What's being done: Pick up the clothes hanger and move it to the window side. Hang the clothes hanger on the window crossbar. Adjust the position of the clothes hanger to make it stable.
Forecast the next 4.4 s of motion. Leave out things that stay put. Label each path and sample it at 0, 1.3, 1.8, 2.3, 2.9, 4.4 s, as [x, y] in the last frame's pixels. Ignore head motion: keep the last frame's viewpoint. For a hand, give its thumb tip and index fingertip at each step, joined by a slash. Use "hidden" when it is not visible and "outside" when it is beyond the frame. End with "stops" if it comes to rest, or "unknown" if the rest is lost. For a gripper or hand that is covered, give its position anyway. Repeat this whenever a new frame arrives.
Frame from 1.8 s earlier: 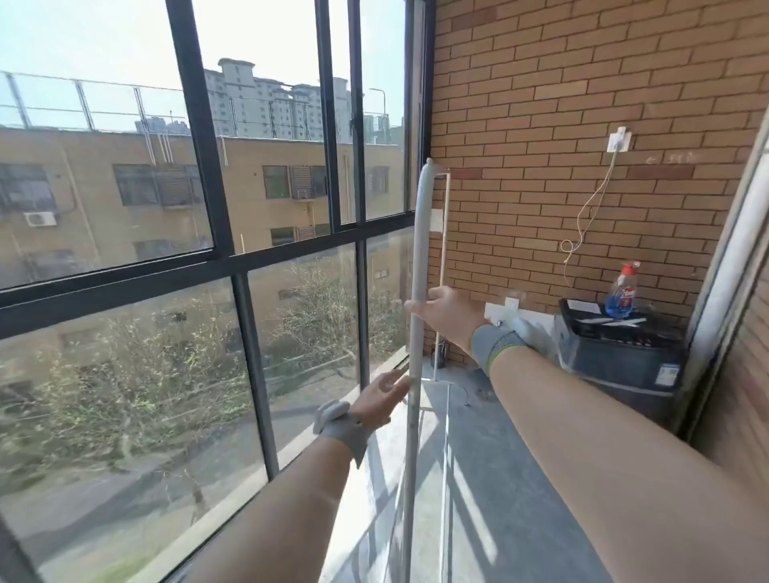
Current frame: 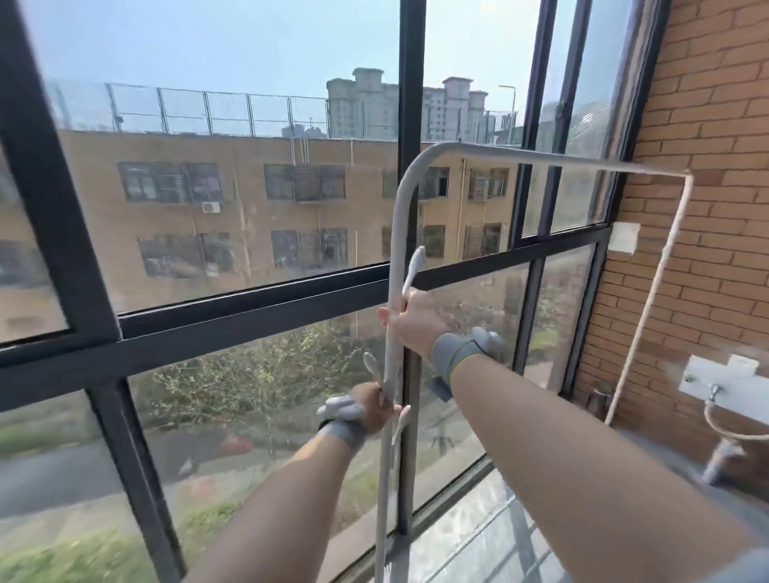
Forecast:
white metal clothes rack: [505, 349] [485, 348] [485, 348] [485, 348] [485, 348] [598, 233]
left hand: [400, 398]/[391, 408] [445, 362]/[431, 386] [668, 322]/[648, 330] [706, 264]/[687, 249] [708, 199]/[705, 183] [639, 172]/[625, 171]
right hand: [378, 308]/[386, 308] [457, 298]/[463, 302] [756, 287]/[751, 288] outside [743, 198]/[745, 188] [649, 172]/[641, 174]

